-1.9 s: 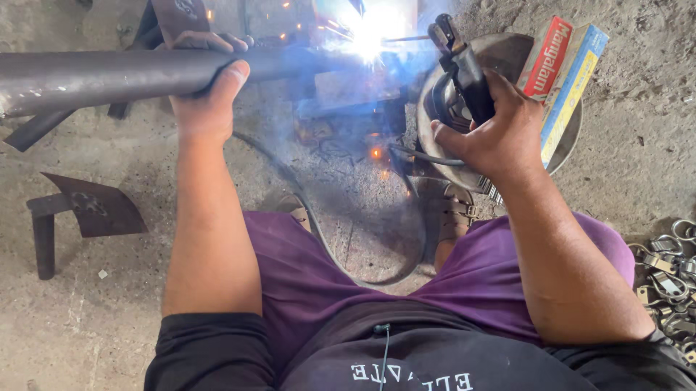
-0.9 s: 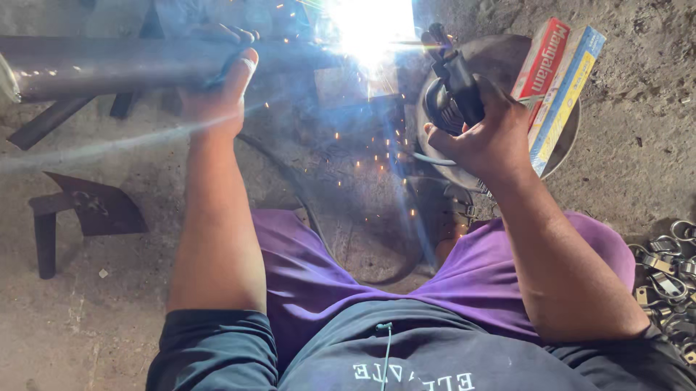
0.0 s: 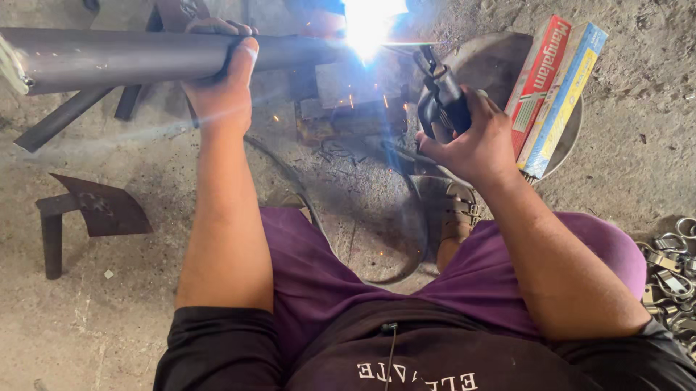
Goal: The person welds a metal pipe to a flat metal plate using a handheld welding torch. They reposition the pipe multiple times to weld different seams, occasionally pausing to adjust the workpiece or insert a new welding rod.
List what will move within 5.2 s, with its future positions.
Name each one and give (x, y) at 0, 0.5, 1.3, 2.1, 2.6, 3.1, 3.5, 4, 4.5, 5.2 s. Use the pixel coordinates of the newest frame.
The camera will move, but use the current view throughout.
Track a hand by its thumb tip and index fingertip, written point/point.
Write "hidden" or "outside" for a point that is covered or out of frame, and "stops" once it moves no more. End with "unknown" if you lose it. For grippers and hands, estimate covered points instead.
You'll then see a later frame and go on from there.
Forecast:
dark metal pipe with attached plate: (204, 56) (229, 51) (251, 37) (260, 32) (266, 31) (269, 30) (271, 32) (271, 32) (272, 31) (194, 35)
black welding electrode holder with rod: (446, 93) (447, 113) (448, 114) (438, 133) (437, 138) (430, 147) (424, 154) (421, 157) (421, 155) (459, 124)
left hand: (251, 46)/(228, 36) (277, 37)/(255, 29) (301, 20)/(281, 22) (308, 14)/(286, 17) (311, 11)/(289, 17) (317, 13)/(289, 15) (318, 13)/(288, 14) (320, 13)/(292, 15) (318, 13)/(289, 12) (226, 12)/(194, 11)
right hand: (422, 137)/(452, 94) (418, 151)/(446, 120) (416, 147)/(444, 134) (404, 159)/(433, 140) (400, 161)/(428, 141) (395, 168)/(424, 147) (390, 171)/(420, 152) (387, 174)/(414, 151) (387, 175)/(415, 153) (415, 146)/(444, 128)

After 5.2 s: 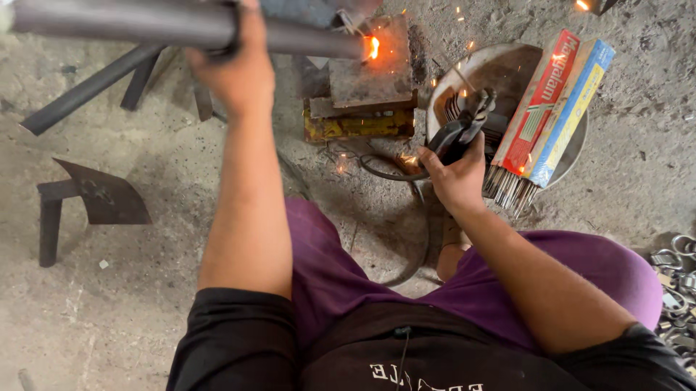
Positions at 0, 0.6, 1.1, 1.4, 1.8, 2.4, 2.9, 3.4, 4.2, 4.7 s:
dark metal pipe with attached plate: (212, 26) (175, 55) (174, 54) (172, 57) (166, 60) stops
black welding electrode holder with rod: (468, 130) (437, 125) (430, 124) (429, 123) (425, 127) (430, 124) (423, 126) stops
left hand: (246, 6)/(213, 2) (188, 33)/(167, 33) (192, 35)/(177, 36) (186, 33)/(174, 33) (178, 33)/(169, 35) (174, 40)/(164, 41) (171, 41)/(159, 44) (170, 39)/(164, 42) (172, 41)/(160, 44) (168, 37)/(164, 35)
right hand: (423, 150)/(452, 133) (410, 154)/(451, 104) (406, 153)/(443, 103) (407, 152)/(430, 105) (404, 156)/(434, 106) (405, 150)/(441, 101) (400, 153)/(433, 104) (400, 156)/(430, 107) (401, 154)/(435, 105) (403, 152)/(429, 109)

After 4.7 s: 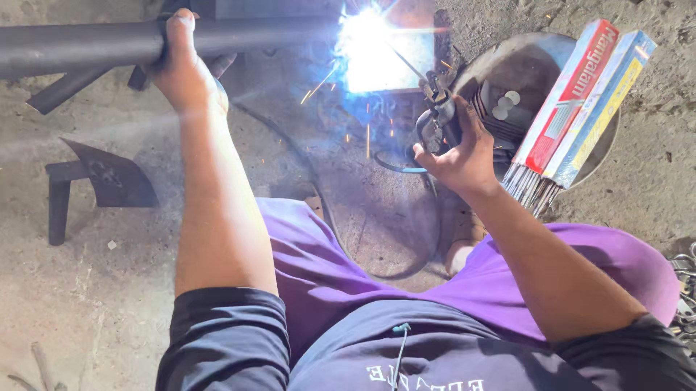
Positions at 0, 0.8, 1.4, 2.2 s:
dark metal pipe with attached plate: (174, 40) (414, 121) (420, 177) (431, 183)
black welding electrode holder with rod: (442, 115) (561, 66) (493, 83) (484, 84)
left hand: (179, 16)/(175, 14) (424, 120)/(428, 97) (431, 195)/(435, 192) (443, 208)/(447, 205)
right hand: (419, 145)/(450, 102) (507, 108)/(576, 54) (467, 128)/(510, 64) (465, 127)/(497, 66)

